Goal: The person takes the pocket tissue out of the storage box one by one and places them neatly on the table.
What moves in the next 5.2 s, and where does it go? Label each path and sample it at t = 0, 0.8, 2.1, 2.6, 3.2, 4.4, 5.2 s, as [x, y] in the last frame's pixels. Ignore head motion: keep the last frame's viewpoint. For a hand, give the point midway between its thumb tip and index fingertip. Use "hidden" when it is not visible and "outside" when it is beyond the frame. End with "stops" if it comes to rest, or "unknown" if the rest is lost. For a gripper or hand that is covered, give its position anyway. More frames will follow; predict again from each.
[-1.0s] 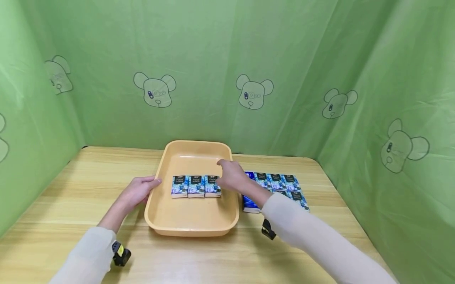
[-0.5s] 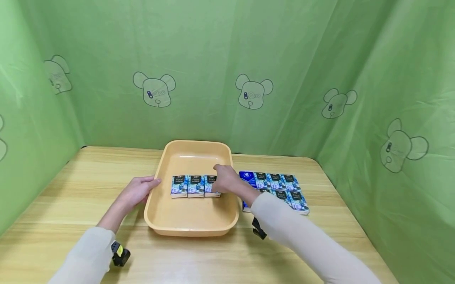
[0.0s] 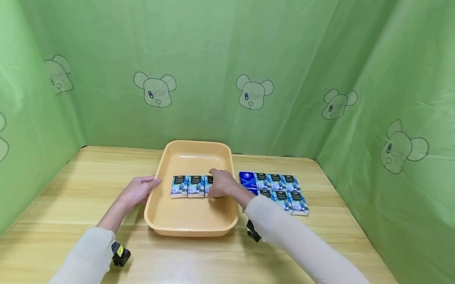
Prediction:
blue floral pocket tissue pack: [211, 186] [213, 188] [213, 188] [216, 186] [220, 179] [249, 174] [261, 184]
right hand: [222, 182] [223, 187] [223, 188] [225, 185] [229, 178] [257, 172] [270, 183]

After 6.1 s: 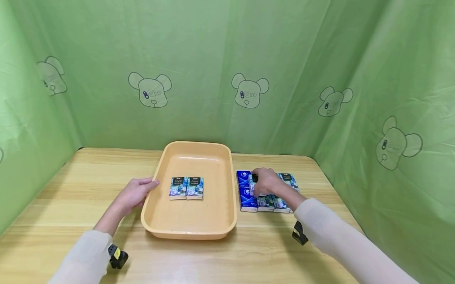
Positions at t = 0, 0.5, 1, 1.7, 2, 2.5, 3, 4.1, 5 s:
right hand: [265, 183] [264, 183] [264, 183] [264, 184] [264, 184] [263, 179] [251, 168] [212, 173] [201, 184]

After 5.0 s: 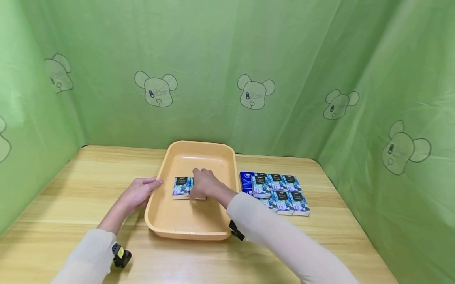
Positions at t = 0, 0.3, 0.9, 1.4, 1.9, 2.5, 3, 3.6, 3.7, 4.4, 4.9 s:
blue floral pocket tissue pack: [198, 189] [197, 188] [197, 189] [197, 189] [197, 188] [200, 183] [210, 174] [229, 165] [234, 164] [265, 163] [275, 172]
right hand: [205, 184] [206, 185] [206, 187] [204, 186] [205, 186] [209, 182] [219, 174] [237, 165] [241, 164] [271, 161] [282, 170]

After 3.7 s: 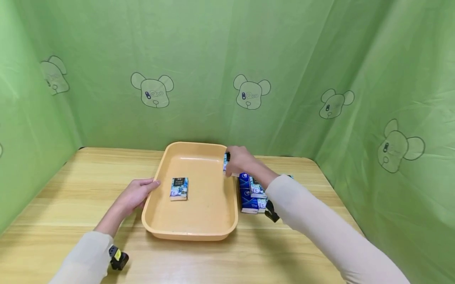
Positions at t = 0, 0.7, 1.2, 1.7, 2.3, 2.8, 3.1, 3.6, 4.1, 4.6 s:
blue floral pocket tissue pack: [231, 164] [262, 162] [272, 171] [274, 181] [275, 185] stops
right hand: [238, 163] [267, 161] [279, 170] [281, 180] [279, 186] [276, 186] stops

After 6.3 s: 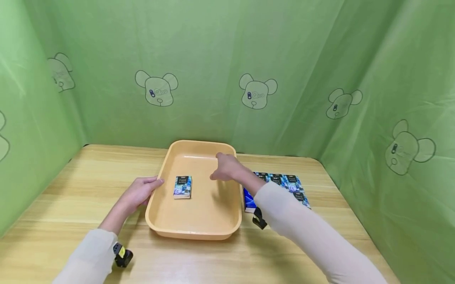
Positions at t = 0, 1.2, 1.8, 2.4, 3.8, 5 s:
blue floral pocket tissue pack: [183, 187] [183, 187] [182, 188] [181, 189] [184, 188] [211, 173]
right hand: [225, 165] [197, 183] [194, 187] [195, 187] [198, 189] [222, 174]

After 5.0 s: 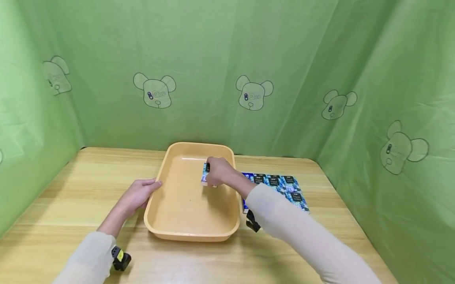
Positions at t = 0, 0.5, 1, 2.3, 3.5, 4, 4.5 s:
blue floral pocket tissue pack: [209, 174] [233, 166] [266, 167] [292, 187] stops
right hand: [221, 175] [242, 165] [275, 165] [300, 184] [299, 187] stops

